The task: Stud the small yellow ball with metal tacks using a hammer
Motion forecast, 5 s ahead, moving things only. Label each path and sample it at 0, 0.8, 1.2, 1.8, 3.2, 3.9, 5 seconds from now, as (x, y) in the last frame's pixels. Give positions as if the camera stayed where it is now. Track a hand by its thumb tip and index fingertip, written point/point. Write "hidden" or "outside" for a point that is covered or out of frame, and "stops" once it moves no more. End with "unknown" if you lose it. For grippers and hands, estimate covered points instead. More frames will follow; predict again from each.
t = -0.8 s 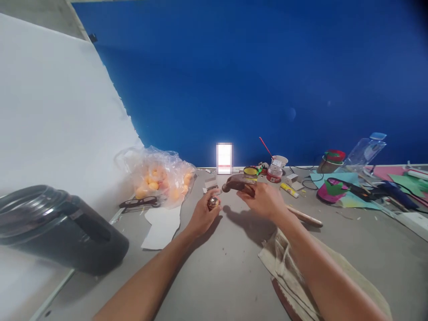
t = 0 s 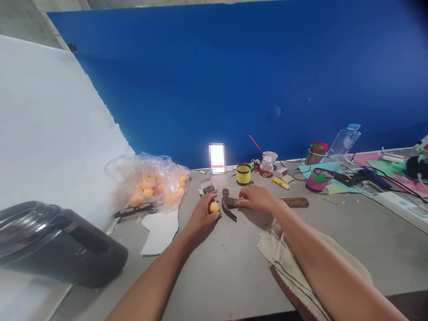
small yellow ball studded with tacks: (214, 207) (215, 200) (214, 199) (211, 201) (198, 198) (202, 198) (208, 199)
small metal tack: hidden hidden hidden hidden hidden (212, 190) (221, 188)
left hand: (217, 214)/(218, 196) (219, 206)/(217, 197) (220, 201)/(219, 194) (211, 198)/(215, 194) (196, 192)/(201, 192) (203, 192)/(206, 192) (209, 195)/(212, 192)
right hand: (239, 202)/(241, 199) (225, 194)/(224, 198) (220, 202)/(215, 197) (219, 200)/(214, 197) (211, 183)/(210, 185) (210, 189)/(214, 194) (220, 187)/(223, 191)

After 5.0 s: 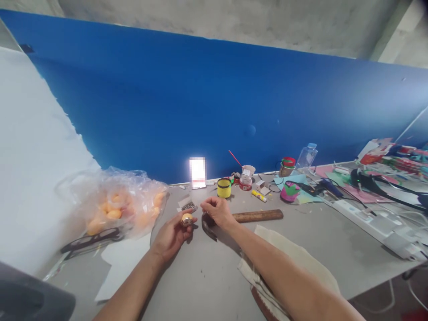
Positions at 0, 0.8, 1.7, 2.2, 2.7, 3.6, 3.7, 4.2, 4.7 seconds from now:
small metal tack: (201, 206) (200, 206) (197, 213) (197, 214) (197, 213) (198, 214) (198, 214) (197, 214) hidden
left hand: (188, 215)/(192, 210) (186, 214)/(190, 206) (186, 213)/(188, 211) (188, 213)/(192, 208) (195, 219)/(191, 208) (196, 218)/(192, 207) stops
right hand: (200, 205)/(203, 209) (201, 206)/(202, 205) (199, 212)/(201, 213) (197, 216)/(200, 216) (199, 214)/(201, 214) (199, 214)/(201, 214) (199, 214)/(201, 214) (199, 213)/(201, 214) (196, 217)/(199, 217)

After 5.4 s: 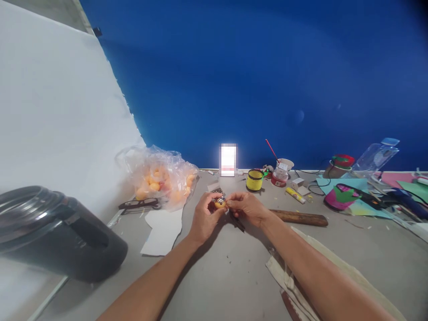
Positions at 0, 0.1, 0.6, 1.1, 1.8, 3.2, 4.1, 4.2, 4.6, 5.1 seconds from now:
left hand: (226, 207)/(223, 197) (226, 207)/(222, 197) (225, 207)/(221, 198) (225, 206)/(218, 198) (225, 206)/(221, 199) (232, 215)/(226, 202) (228, 204)/(223, 199) (226, 201)/(222, 198) (226, 206)/(222, 201) (226, 207)/(224, 202)

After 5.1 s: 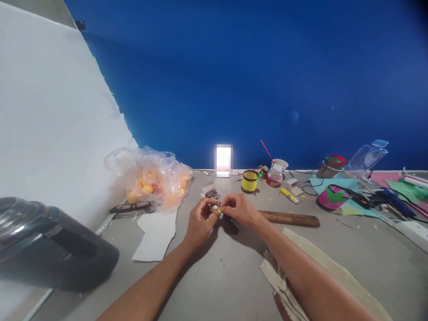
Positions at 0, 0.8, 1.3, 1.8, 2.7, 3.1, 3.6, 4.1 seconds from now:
right hand: (222, 211)/(223, 211) (219, 208)/(222, 206) (221, 205)/(222, 204) (220, 207)/(222, 206) (228, 205)/(230, 205) (228, 204)/(230, 204) (221, 209)/(223, 207) (225, 210)/(226, 208)

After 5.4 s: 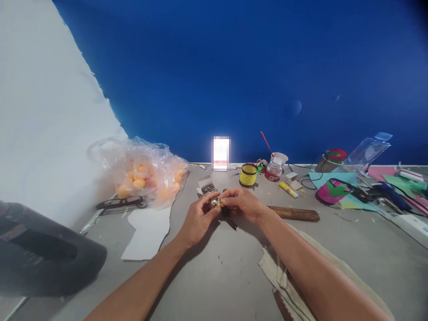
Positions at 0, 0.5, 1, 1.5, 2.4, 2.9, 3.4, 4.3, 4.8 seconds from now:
right hand: (220, 203)/(222, 203) (219, 205)/(221, 203) (220, 204)/(222, 203) (219, 203)/(220, 204) (218, 202)/(218, 203) (221, 202)/(221, 196) (218, 204)/(216, 199) (216, 202)/(214, 196) (218, 205)/(212, 203)

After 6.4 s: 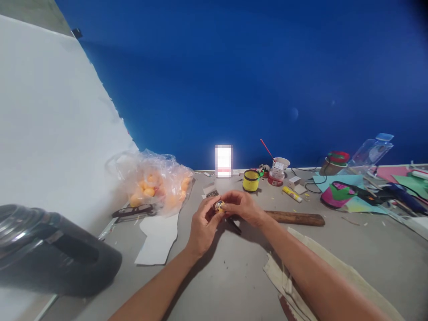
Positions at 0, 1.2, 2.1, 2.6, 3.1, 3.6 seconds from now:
claw hammer with wooden handle: (274, 217) (261, 208) (263, 212) (266, 206) (262, 210) (268, 207)
small yellow ball studded with tacks: (219, 206) (207, 204) (210, 207) (213, 206) (215, 207) (217, 208)
left hand: (222, 209)/(220, 197) (213, 209)/(211, 194) (218, 212)/(218, 199) (221, 211)/(220, 198) (223, 211)/(221, 201) (224, 214)/(222, 202)
right hand: (220, 207)/(219, 203) (228, 203)/(229, 201) (228, 204)/(224, 198) (230, 200)/(230, 192) (227, 204)/(225, 197) (231, 201)/(230, 196)

